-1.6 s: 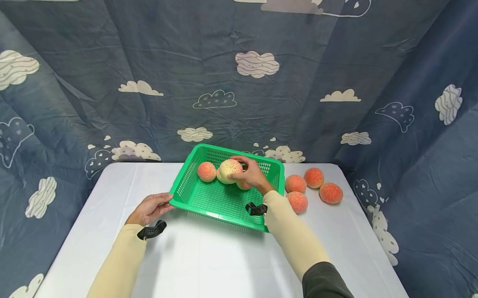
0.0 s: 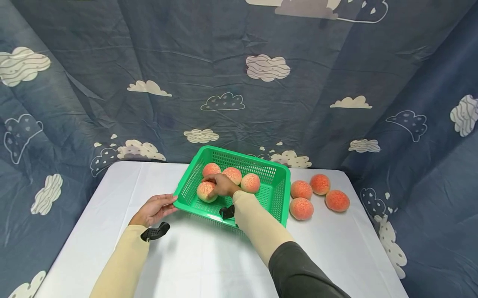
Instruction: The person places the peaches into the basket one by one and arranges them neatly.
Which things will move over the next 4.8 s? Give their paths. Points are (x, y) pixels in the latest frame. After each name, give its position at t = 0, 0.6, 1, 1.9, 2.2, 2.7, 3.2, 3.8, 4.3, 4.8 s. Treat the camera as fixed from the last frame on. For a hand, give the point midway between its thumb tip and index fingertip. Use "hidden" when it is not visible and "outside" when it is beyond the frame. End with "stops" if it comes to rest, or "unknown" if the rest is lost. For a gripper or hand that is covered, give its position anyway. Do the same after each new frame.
right hand: (212, 189) (212, 189) (212, 188) (233, 187) (251, 186) (285, 187) (306, 196) (305, 204) stops

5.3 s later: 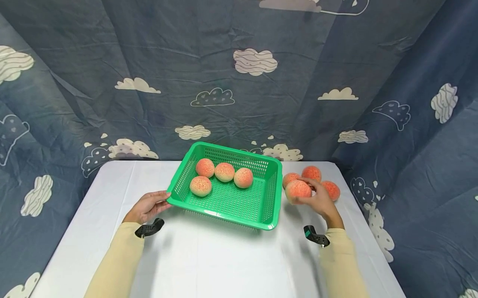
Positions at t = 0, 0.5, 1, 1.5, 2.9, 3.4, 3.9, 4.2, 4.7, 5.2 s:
pink-orange peach: (298, 192) (280, 183) (253, 178) (233, 176) (221, 188) stops
right hand: (303, 187) (283, 179) (257, 173) (236, 172) (224, 183) (225, 185) (226, 185) (226, 184) (232, 184) (246, 179)

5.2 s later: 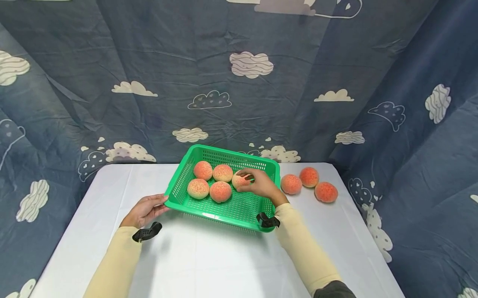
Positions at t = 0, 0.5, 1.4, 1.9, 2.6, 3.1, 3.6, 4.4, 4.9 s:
pink-orange peach: (291, 185) (291, 185) (291, 185) (290, 184) (289, 182) (292, 184) (297, 183) (297, 184) (282, 180)
right hand: (244, 181) (268, 173) (300, 173) (294, 179) (292, 180) (295, 179) (300, 176) (299, 177) (285, 174)

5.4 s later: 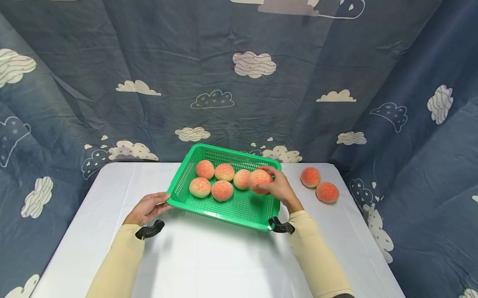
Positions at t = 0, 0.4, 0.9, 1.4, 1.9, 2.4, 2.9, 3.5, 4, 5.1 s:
pink-orange peach: (260, 181) (250, 183) (245, 190) (245, 193) stops
right hand: (263, 176) (251, 179) (247, 185) (248, 191) (248, 194) (248, 194) (255, 182) (278, 179) (310, 177) (331, 186)

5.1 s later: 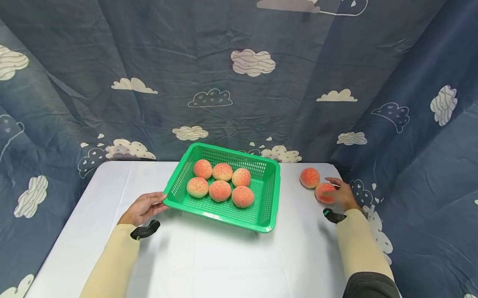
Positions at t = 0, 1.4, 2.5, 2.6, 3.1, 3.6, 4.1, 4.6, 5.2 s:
large red-orange peach: (326, 193) (325, 193) (286, 185) (281, 185) (256, 185) (230, 190) (209, 195) (204, 200) (205, 200)
right hand: (330, 186) (329, 185) (291, 178) (285, 178) (260, 179) (234, 183) (213, 190) (207, 195) (208, 197)

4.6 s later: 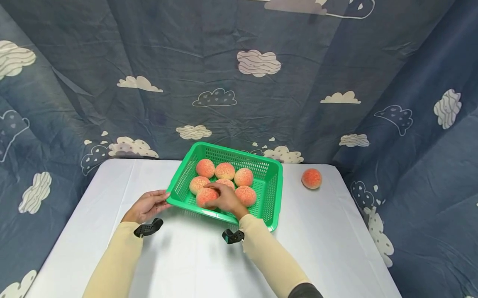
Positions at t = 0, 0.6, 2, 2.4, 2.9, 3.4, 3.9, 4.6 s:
right hand: (210, 194) (211, 197) (277, 170) (307, 164) (317, 169) (315, 171) (314, 174) (314, 175)

